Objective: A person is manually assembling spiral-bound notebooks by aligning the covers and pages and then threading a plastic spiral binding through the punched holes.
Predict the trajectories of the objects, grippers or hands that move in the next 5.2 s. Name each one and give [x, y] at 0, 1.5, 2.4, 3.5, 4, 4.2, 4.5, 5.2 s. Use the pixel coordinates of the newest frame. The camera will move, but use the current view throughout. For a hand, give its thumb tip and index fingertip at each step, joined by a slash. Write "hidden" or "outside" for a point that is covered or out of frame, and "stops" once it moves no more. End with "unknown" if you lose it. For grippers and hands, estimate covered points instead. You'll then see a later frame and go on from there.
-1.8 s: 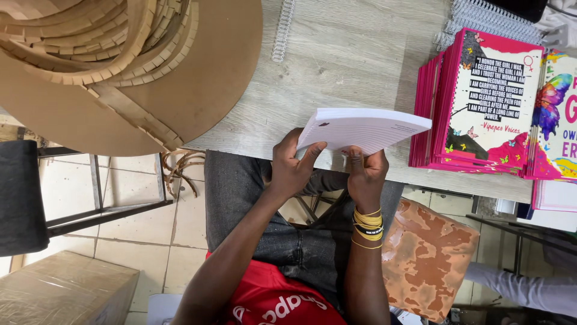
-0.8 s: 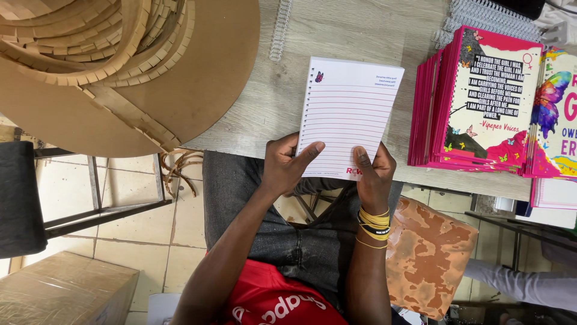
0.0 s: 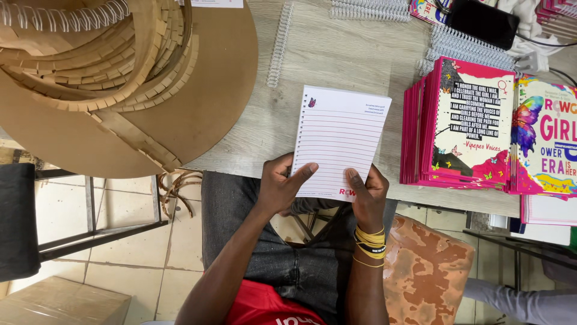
stack of punched notebook pages: [339, 143] [338, 145] [338, 144] [315, 165] [340, 151] [333, 163] stops
left hand: [319, 167]/[318, 166] [315, 168]/[316, 163] [316, 168]/[316, 166] [290, 176]/[256, 137] [294, 148]/[299, 129] [301, 166]/[292, 142] [301, 166]/[298, 152] [305, 162]/[301, 149]
right hand: [353, 171]/[349, 165] [351, 175]/[347, 171] [352, 176]/[349, 169] [351, 178]/[347, 167] [386, 168]/[378, 158] [377, 176]/[384, 154] [369, 178]/[372, 164] [374, 181]/[382, 161]

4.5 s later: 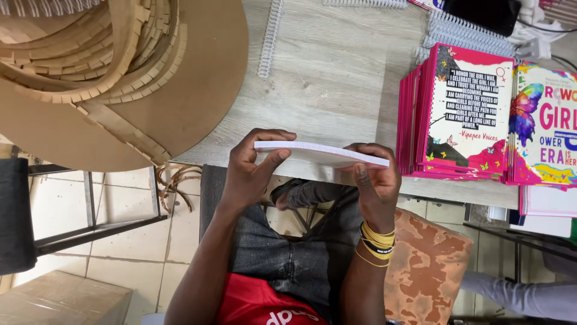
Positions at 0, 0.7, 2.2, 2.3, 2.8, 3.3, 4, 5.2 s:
stack of punched notebook pages: [322, 153] [325, 152] [328, 152] [328, 151] [292, 149] [287, 152] [293, 148] [297, 151]
white spiral binding coil: [270, 36] [270, 36] [270, 36] [270, 36] [270, 36] [267, 37] [291, 170] [297, 195]
left hand: [288, 156]/[286, 141] [293, 153]/[289, 138] [287, 149]/[292, 152] [286, 148]/[291, 153] [262, 185]/[263, 192] [266, 188]/[272, 186] [268, 182]/[272, 188] [270, 185]/[276, 185]
right hand: [360, 168]/[364, 154] [365, 171]/[374, 150] [370, 163]/[368, 164] [370, 162]/[369, 160] [339, 126]/[337, 126] [256, 16]/[309, 6] [305, 185]/[288, 164] [290, 201]/[267, 197]

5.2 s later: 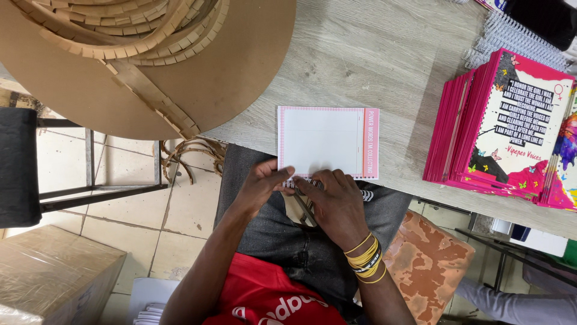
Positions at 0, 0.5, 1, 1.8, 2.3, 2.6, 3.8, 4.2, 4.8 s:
stack of punched notebook pages: [327, 143] [327, 142] [327, 141] [329, 142] [328, 143] [328, 144] [327, 144] [312, 174] [367, 148]
white spiral binding coil: [325, 188] [325, 184] [334, 184] [338, 182] [335, 182] [341, 186] hidden [376, 278] [376, 278]
left hand: [296, 173]/[300, 173] [296, 185]/[300, 176] [295, 183]/[299, 179] [304, 187]/[301, 179] [300, 184]/[300, 179] [302, 184]/[301, 177] [295, 180]/[299, 175] [274, 202]/[279, 196] [313, 144]/[316, 133]
right hand: [316, 193]/[295, 186] [292, 213]/[285, 228] [307, 191]/[306, 199] [311, 187]/[317, 203] [315, 187]/[325, 206] [314, 188]/[324, 206] unknown

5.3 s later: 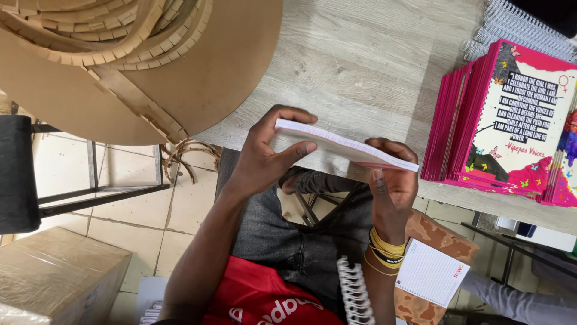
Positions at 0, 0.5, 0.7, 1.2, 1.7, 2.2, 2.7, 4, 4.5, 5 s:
stack of punched notebook pages: [345, 149] [344, 152] [347, 146] [346, 145] [349, 139] [349, 138] [349, 136] [349, 131] [354, 133] [357, 118]
left hand: [317, 149]/[311, 122] [317, 152]/[309, 127] [316, 146]/[310, 132] [305, 139]/[301, 130] [303, 139]/[301, 132] [308, 136]/[307, 118] [298, 132]/[300, 126] [310, 162]/[307, 182] [307, 164]/[307, 180] [334, 131]/[325, 108]
right hand: [375, 173]/[391, 149] [375, 173]/[393, 146] [378, 168]/[385, 158] [377, 169]/[376, 162] [380, 163]/[395, 147] [374, 156]/[380, 153] [369, 150]/[367, 160] [395, 145]/[390, 135] [401, 150]/[397, 138] [372, 151]/[379, 130]

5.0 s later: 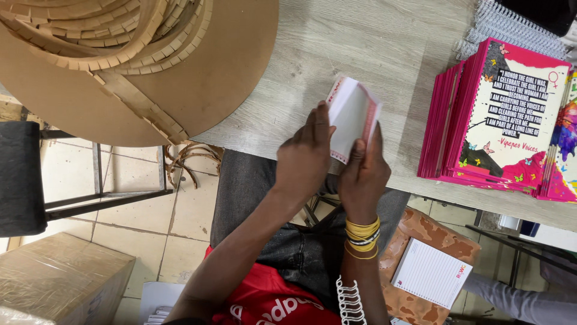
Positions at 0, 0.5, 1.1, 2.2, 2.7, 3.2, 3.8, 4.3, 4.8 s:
stack of punched notebook pages: [352, 117] [353, 114] [360, 132] [403, 129] [370, 127] [381, 130] [378, 124] [352, 107] [361, 131]
left hand: [329, 130]/[320, 107] [295, 112]/[308, 111] [310, 126]/[315, 108] [339, 129]/[338, 108] [341, 131]/[326, 83] [338, 126]/[338, 114] [331, 130]/[329, 121] [332, 144]/[331, 125] [314, 124]/[319, 111]
right hand: [367, 149]/[374, 129] [404, 150]/[386, 139] [408, 157]/[422, 129] [411, 148]/[416, 135] [377, 153]/[389, 135] [376, 147]/[384, 135] [370, 149]/[375, 141] [386, 159]/[398, 137] [391, 157]/[386, 156]

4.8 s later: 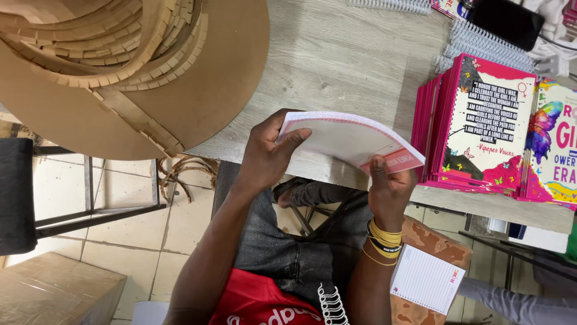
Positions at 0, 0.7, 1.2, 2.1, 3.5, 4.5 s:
stack of punched notebook pages: [350, 140] [344, 145] [332, 143] [384, 143] [353, 138] [341, 137]
left hand: [305, 135]/[309, 122] [312, 142]/[309, 132] [308, 142]/[306, 135] [342, 142]/[346, 130] [316, 135]/[315, 126] [302, 156]/[302, 158]
right hand: [380, 164]/[375, 164] [375, 163]/[377, 159] [345, 153]/[363, 133] [388, 158]/[394, 140] [381, 156]/[377, 157] [374, 154]/[374, 142]

